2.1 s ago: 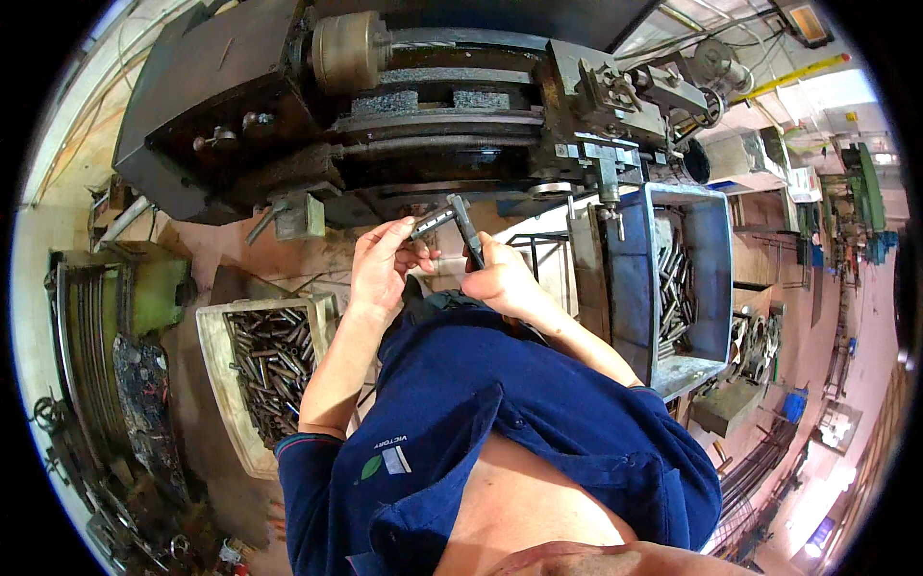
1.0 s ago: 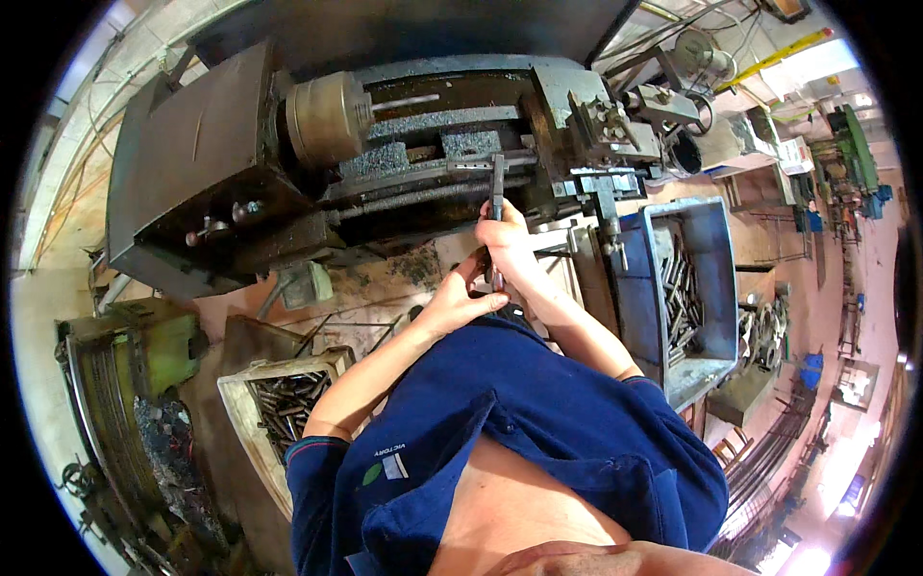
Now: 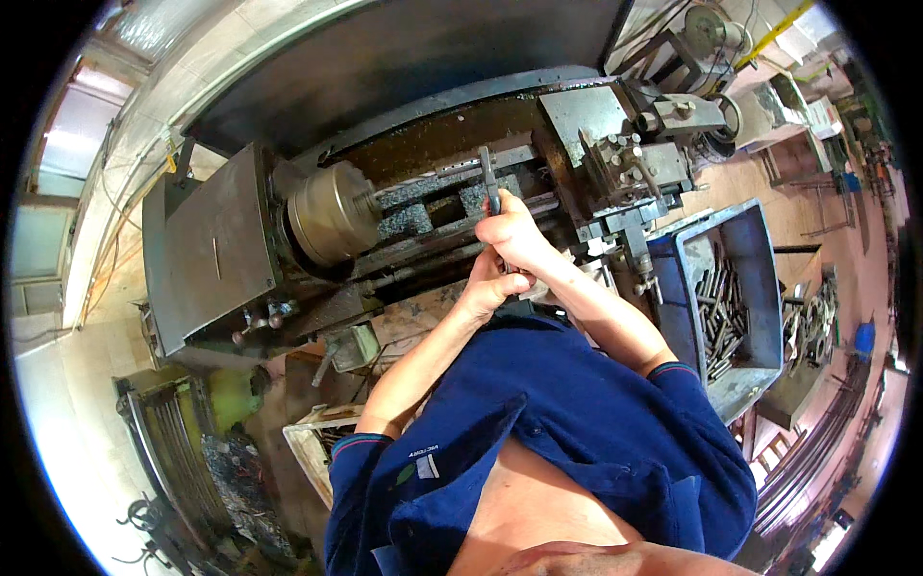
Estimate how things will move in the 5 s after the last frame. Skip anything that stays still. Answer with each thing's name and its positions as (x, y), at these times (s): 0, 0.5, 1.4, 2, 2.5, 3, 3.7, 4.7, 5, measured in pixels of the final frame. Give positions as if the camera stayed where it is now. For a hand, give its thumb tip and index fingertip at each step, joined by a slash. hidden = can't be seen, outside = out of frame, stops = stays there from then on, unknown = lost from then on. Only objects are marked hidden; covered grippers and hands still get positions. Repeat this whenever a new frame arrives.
pliers with orange handle: (495, 200) (443, 215) (442, 214) (453, 209) (428, 211) (434, 210) (471, 201) (669, 321) (701, 327)
short perforated metal tube: (460, 163) (407, 184) (405, 182) (422, 180) (394, 183) (405, 180) (443, 168) (695, 309) hidden
left hand: (527, 281)/(522, 240) (484, 297)/(479, 255) (486, 289)/(479, 256) (487, 289)/(484, 261) (474, 283)/(471, 264) (480, 283)/(480, 268) (502, 284)/(499, 261) (584, 349)/(589, 317) (531, 353)/(527, 331)
right hand: (483, 224)/(487, 213) (437, 241)/(445, 232) (435, 237)/(443, 226) (439, 237)/(448, 226) (422, 240)/(432, 228) (428, 235)/(436, 227) (461, 224)/(466, 220) (659, 328)/(656, 311) (704, 325)/(697, 308)

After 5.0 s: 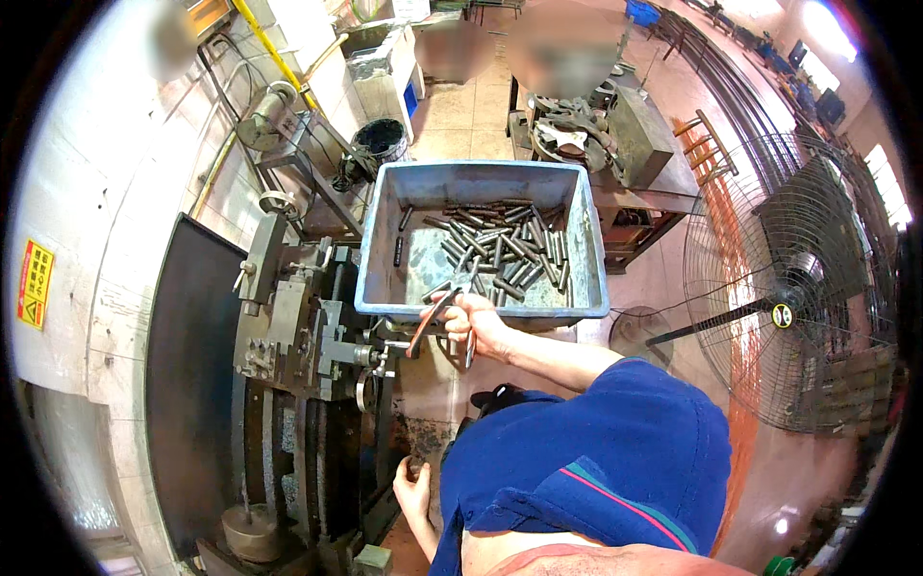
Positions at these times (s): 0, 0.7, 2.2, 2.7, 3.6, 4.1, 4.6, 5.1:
pliers with orange handle: (456, 301) (398, 474) (398, 550) (398, 523) (400, 515) (335, 457) (283, 436) (275, 453)
short perforated metal tube: hidden outside outside (372, 550) (371, 529) (301, 462) (252, 444) (248, 460)
left hand: (424, 464)/(409, 456) outside outside (372, 561)/(371, 553) (362, 544)/(367, 534) (382, 501)/(364, 485) (337, 451)/(319, 432) (325, 470)/(314, 444)
right hand: (453, 299)/(435, 302) (381, 471)/(376, 474) (422, 552)/(418, 547) (423, 533)/(414, 522) (421, 527)/(415, 521) (345, 472)/(338, 468) (294, 451)/(286, 443) (290, 468)/(286, 458)

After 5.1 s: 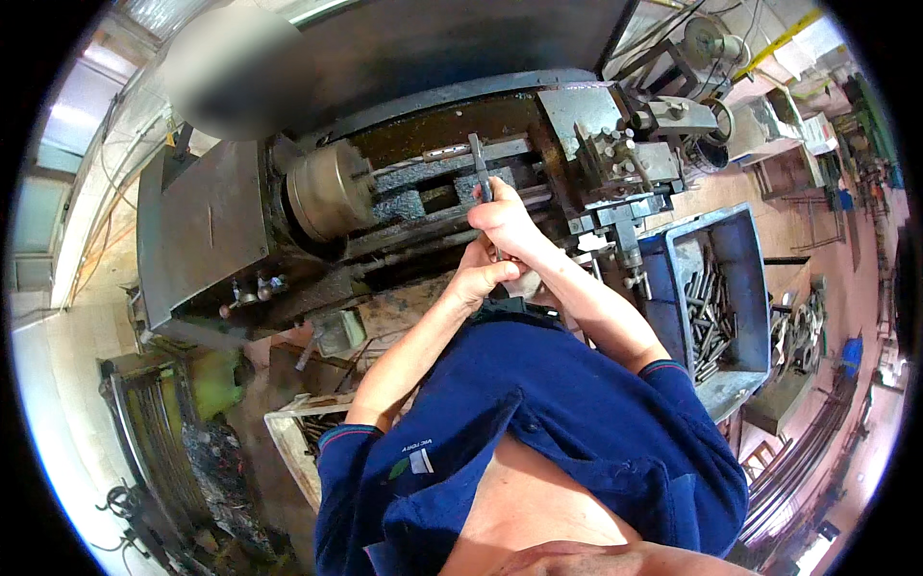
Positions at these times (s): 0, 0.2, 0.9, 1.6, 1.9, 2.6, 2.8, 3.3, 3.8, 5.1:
pliers with orange handle: (485, 186) (461, 190) (449, 192) (451, 193) (440, 197) (434, 195) (445, 192) (465, 189) (459, 189) (677, 318)
short perforated metal tube: (450, 148) (426, 159) (413, 162) (415, 161) (400, 167) (402, 163) (405, 163) (428, 156) (421, 156) hidden
left hand: (520, 269)/(516, 229) (498, 276)/(494, 244) (485, 279)/(481, 247) (487, 276)/(483, 248) (483, 278)/(479, 247) (477, 273)/(474, 248) (488, 270)/(485, 247) (498, 268)/(494, 253) (502, 267)/(496, 243) (526, 328)/(523, 303)
right hand: (474, 212)/(477, 199) (450, 216)/(458, 208) (440, 222)/(447, 208) (440, 222)/(446, 209) (435, 222)/(442, 211) (430, 223)/(435, 212) (440, 218)/(443, 207) (453, 213)/(454, 205) (454, 212)/(457, 203) (686, 313)/(677, 300)

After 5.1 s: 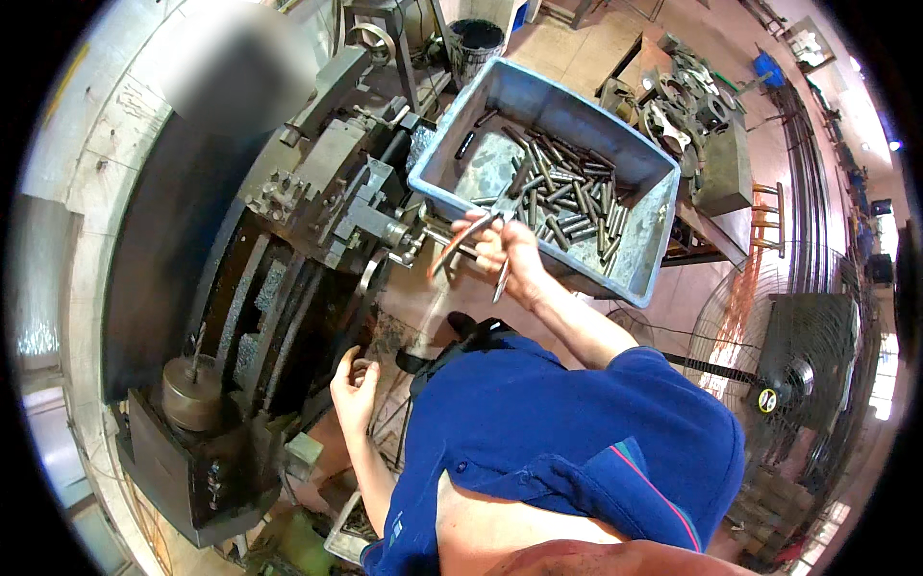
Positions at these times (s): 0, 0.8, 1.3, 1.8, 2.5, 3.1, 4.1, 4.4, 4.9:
pliers with orange handle: (487, 235) (397, 364) (385, 390) (378, 409) (369, 442) (376, 432) (294, 317) (273, 303) (251, 309)
short perforated metal tube: hidden hidden hidden (379, 514) (336, 475) (341, 460) (256, 310) (235, 298) (216, 311)
left hand: (376, 365)/(361, 348) (382, 506)/(376, 506) (395, 498)/(391, 495) (388, 518)/(392, 518) (339, 487)/(356, 491) (339, 467)/(350, 472) (354, 364)/(335, 336) (329, 338)/(317, 310) (303, 343)/(296, 314)
right hand: (491, 222)/(471, 221) (382, 347)/(370, 354) (372, 387)/(366, 382) (367, 404)/(366, 402) (401, 455)/(386, 443) (399, 450)/(391, 430) (300, 338)/(296, 330) (282, 326)/(276, 308) (263, 332)/(260, 317)

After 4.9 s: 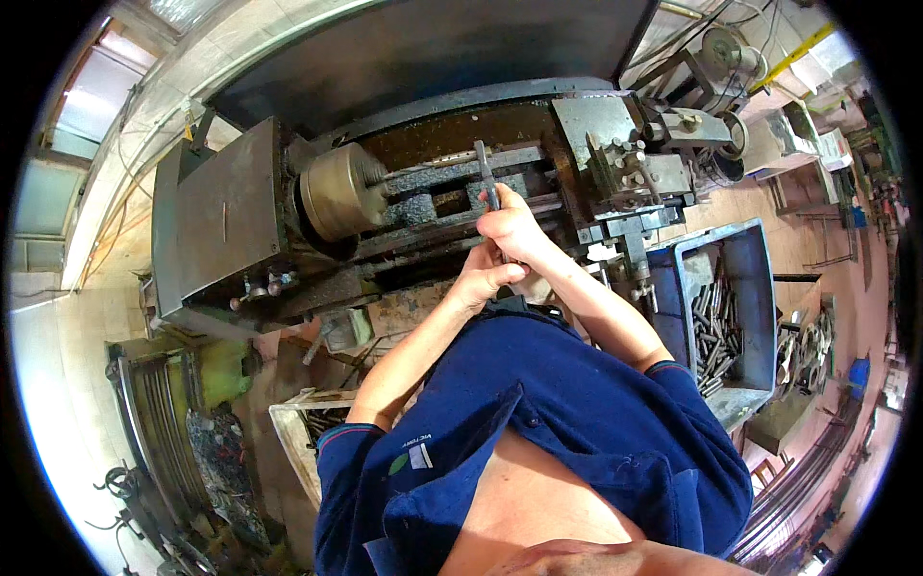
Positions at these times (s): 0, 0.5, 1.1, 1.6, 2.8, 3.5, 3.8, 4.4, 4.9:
pliers with orange handle: (492, 193) (468, 197) (453, 206) (458, 205) (475, 199) (532, 216) (580, 264) (692, 340) (635, 338)
short perforated metal tube: (456, 157) (436, 164) (417, 169) (426, 166) (442, 162) (520, 163) (604, 239) hidden hidden
left hand: (523, 273)/(521, 238) (496, 278)/(494, 248) (488, 284)/(487, 254) (487, 282)/(486, 248) (503, 275)/(502, 255) (530, 294)/(520, 249) (551, 323)/(543, 267) (587, 344)/(584, 316) (369, 397)/(362, 386)
right hand: (482, 220)/(482, 203) (455, 228)/(460, 214) (448, 232)/(454, 216) (448, 234)/(456, 212) (464, 222)/(468, 212) (517, 240)/(513, 215) (565, 279)/(567, 241) (706, 343)/(694, 319) (672, 336)/(637, 298)

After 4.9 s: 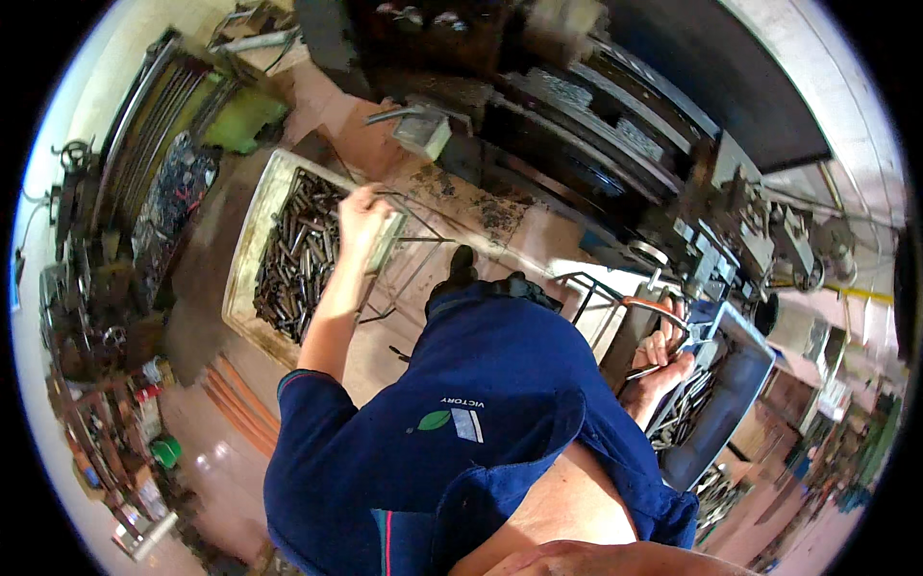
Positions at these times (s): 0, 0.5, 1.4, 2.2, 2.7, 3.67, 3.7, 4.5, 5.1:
pliers with orange handle: (660, 334) (619, 280) (520, 234) (555, 247) (601, 223) (660, 135) (659, 133) (614, 103) (618, 106)
short perforated metal tube: hidden hidden (420, 168) (540, 204) (606, 174) (660, 96) (661, 95) (612, 67) (613, 68)
left hand: (387, 202)/(389, 188) (376, 209)/(368, 206) (381, 173)/(396, 169) (523, 190)/(527, 197) (531, 251)/(552, 223) (648, 200)/(647, 182) (646, 199)/(646, 181) (605, 174)/(604, 165) (602, 176)/(602, 167)
right hand: (694, 352)/(682, 305) (648, 283)/(622, 243) (524, 272)/(505, 242) (536, 276)/(545, 259) (577, 231)/(585, 221) (640, 142)/(646, 138) (639, 140)/(644, 137) (597, 116)/(604, 114) (600, 118)/(607, 117)

